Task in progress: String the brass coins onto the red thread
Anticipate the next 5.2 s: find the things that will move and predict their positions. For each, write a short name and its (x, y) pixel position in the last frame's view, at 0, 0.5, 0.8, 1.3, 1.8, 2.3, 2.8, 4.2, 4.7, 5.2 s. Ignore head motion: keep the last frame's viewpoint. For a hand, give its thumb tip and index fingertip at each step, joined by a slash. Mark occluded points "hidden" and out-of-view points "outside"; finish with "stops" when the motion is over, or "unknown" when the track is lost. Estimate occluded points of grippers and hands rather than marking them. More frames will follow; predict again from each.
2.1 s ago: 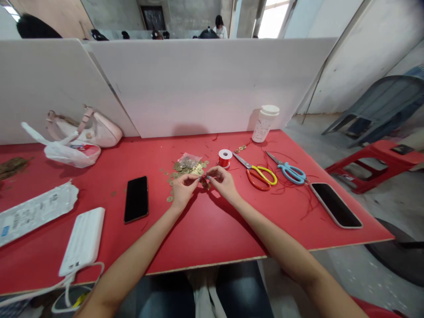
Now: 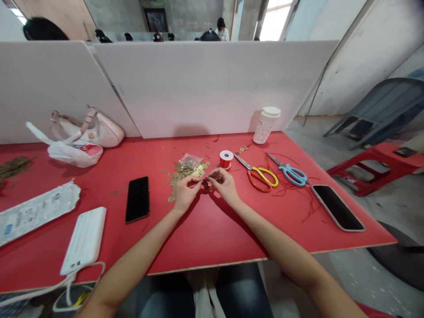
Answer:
left hand: (202, 181)/(201, 182) (202, 183)/(202, 183) (202, 181)/(202, 181) (200, 179)/(199, 179) (201, 178)/(198, 179) (200, 179)/(198, 179) (202, 180)/(200, 181) (199, 179)/(197, 177) (201, 177)/(198, 179) (197, 176)/(194, 175)
right hand: (209, 178)/(211, 177) (207, 179)/(208, 179) (208, 179)/(208, 180) (203, 184)/(205, 177) (206, 180)/(206, 180) (205, 183)/(205, 183) stops

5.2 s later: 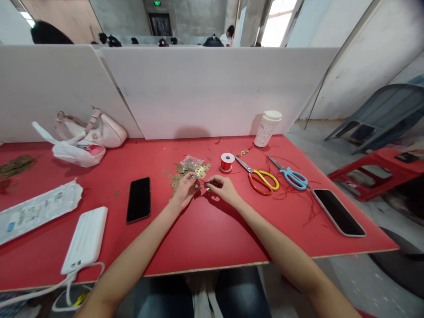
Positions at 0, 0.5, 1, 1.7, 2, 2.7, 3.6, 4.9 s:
left hand: (199, 177)/(196, 177) (202, 181)/(202, 183) (206, 184)/(205, 180) (207, 183)/(203, 183) (207, 183)/(203, 183) (206, 183)/(204, 181) (203, 181)/(201, 181) (208, 183)/(206, 185)
right hand: (207, 186)/(206, 186) (209, 182)/(210, 184) (210, 183)/(209, 184) (209, 183)/(207, 185) (209, 184)/(208, 186) (208, 184)/(207, 186) (207, 184)/(206, 185) (214, 176)/(216, 181)

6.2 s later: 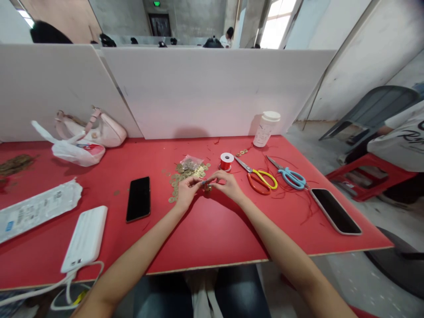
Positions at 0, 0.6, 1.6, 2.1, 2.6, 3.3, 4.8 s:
brass coins strung on red thread: (208, 187) (208, 187) (208, 187) (208, 188) (209, 190) (207, 196) (209, 189)
left hand: (206, 182)/(203, 183) (208, 182)/(206, 186) (205, 179)/(200, 182) (208, 183)/(203, 182) (212, 188)/(210, 188) (205, 184)/(201, 187) (208, 186)/(203, 186)
right hand: (209, 184)/(207, 182) (222, 166)/(219, 169) (214, 175)/(216, 166) (210, 180)/(212, 173) (209, 183)/(208, 180) (208, 185)/(210, 180) (211, 182)/(210, 182)

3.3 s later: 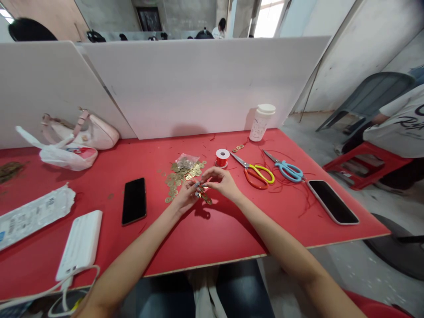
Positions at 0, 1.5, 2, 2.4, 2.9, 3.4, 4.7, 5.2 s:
brass coins strung on red thread: (203, 195) (205, 187) (204, 185) (205, 185) (204, 190) (204, 192) (201, 190) (201, 191)
left hand: (200, 183)/(197, 186) (204, 185)/(199, 185) (202, 182)/(198, 181) (203, 183)/(196, 173) (204, 187)/(196, 175) (204, 188)/(197, 176) (200, 182)/(193, 175) (200, 183)/(201, 178)

